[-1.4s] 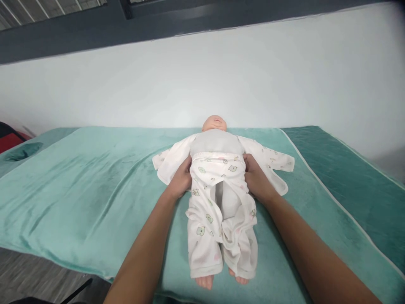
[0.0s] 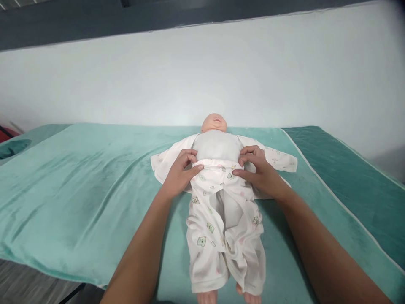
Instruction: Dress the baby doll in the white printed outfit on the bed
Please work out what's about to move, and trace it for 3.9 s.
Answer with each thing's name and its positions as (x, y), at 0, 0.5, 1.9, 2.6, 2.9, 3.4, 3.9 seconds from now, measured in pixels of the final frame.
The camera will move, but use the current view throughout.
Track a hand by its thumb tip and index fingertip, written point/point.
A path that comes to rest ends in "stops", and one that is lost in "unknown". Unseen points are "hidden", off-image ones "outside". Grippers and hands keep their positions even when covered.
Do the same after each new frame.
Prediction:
baby doll: (216, 140) (216, 140) (216, 140) (216, 140) (216, 140) (213, 126) (213, 126)
white printed baby pants: (223, 224) (222, 212) (221, 203) stops
left hand: (202, 166)/(197, 168) (197, 143)/(193, 148) (197, 142)/(194, 147) (195, 160)/(196, 160) (198, 163)/(199, 156) (199, 167)/(202, 163) (199, 159)/(204, 159)
right hand: (233, 172)/(241, 170) (228, 146)/(237, 151) (228, 143)/(232, 148) (233, 159)/(243, 167) (234, 160)/(231, 161) (234, 165)/(229, 158) (231, 158)/(228, 155)

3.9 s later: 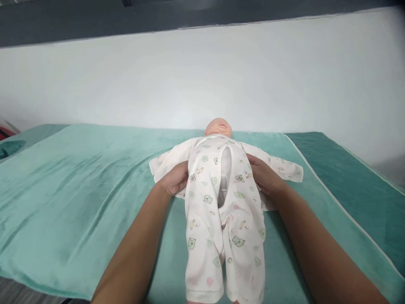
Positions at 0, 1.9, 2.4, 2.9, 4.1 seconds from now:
right hand: (236, 166)/(232, 162) (232, 166)/(230, 166) (238, 162)/(238, 166) (242, 160)/(240, 158) (245, 156)/(239, 151)

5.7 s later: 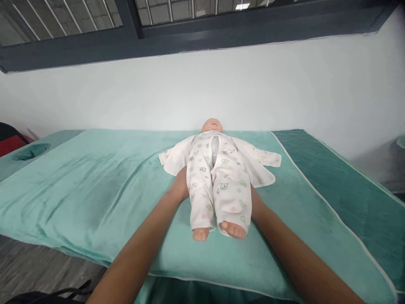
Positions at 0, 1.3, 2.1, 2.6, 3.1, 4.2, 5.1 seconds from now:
white printed baby pants: (218, 179) (215, 186) (210, 189) (210, 192) stops
white printed baby shirt: (248, 157) (248, 157) (248, 157) (248, 157) (248, 157) (248, 157) (183, 159)
left hand: (203, 176)/(202, 168) (188, 186)/(191, 188) (186, 194)/(179, 207) (187, 195)/(187, 202) (182, 191)/(187, 188) (177, 169)/(178, 164) (172, 170)/(165, 166)
right hand: (225, 185)/(221, 179) (246, 193)/(243, 192) (204, 247)/(202, 254) (213, 254)/(205, 255) (240, 267)/(231, 271) (218, 141)/(214, 138) (205, 137)/(206, 135)

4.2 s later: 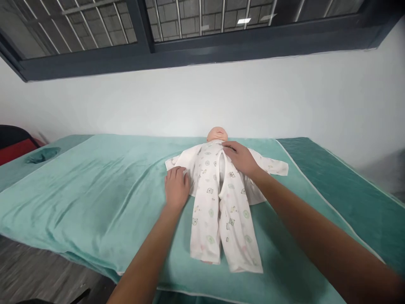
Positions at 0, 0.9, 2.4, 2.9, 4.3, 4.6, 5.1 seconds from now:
white printed baby pants: (221, 203) (222, 203) (221, 218) stops
white printed baby shirt: (193, 159) (191, 165) (217, 163) (219, 163) (221, 163) (221, 161) (220, 159)
left hand: (185, 175)/(185, 170) (179, 175)/(172, 171) (214, 143)/(216, 140) (206, 143)/(209, 143) (228, 156)/(222, 164) (229, 152)/(228, 162) (208, 142)/(207, 152)
right hand: (226, 148)/(221, 145) (212, 143)/(213, 141) (255, 153)/(259, 159) (252, 156)/(260, 163) (224, 145)/(221, 138) (227, 144)/(221, 139) (231, 170)/(236, 165)

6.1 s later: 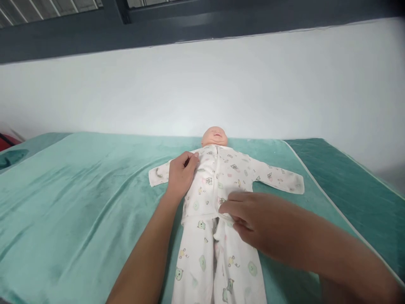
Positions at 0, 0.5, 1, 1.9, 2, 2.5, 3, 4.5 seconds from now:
white printed baby pants: (218, 250) (218, 250) (218, 250) (218, 250) (218, 250) (218, 250) (217, 238) (218, 259)
white printed baby shirt: (218, 179) (218, 184) (219, 179) (218, 179) (219, 179) (220, 193) stops
left hand: (198, 155)/(196, 167) (179, 168)/(184, 160) (152, 184)/(155, 168) (150, 181)/(151, 166) (151, 184)/(150, 169) (169, 222)/(172, 205) outside outside
right hand: (244, 222)/(239, 231) (240, 166)/(232, 164) (293, 182)/(298, 177) (298, 184)/(299, 176) (294, 186)/(298, 176) (264, 270)/(257, 252) outside outside

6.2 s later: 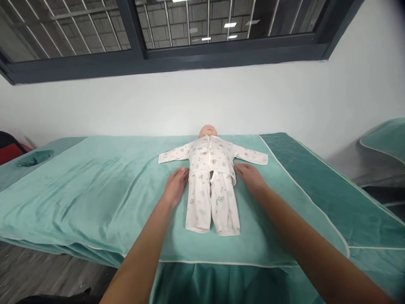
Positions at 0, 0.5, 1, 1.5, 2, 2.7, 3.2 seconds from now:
white printed baby shirt: (211, 155) (210, 153) (211, 153) (211, 155) (211, 156) (212, 146) (212, 145)
left hand: (186, 168)/(189, 169) (197, 154)/(203, 157) (194, 153)/(199, 154) (195, 154)/(195, 155) (193, 157)/(190, 156) (192, 158)/(189, 157) (190, 160)/(189, 159)
right hand: (234, 163)/(232, 167) (226, 152)/(225, 151) (238, 148)/(233, 148) (257, 148)/(254, 146) (269, 147)/(273, 143) (219, 165)/(217, 165) (222, 165)/(223, 168)

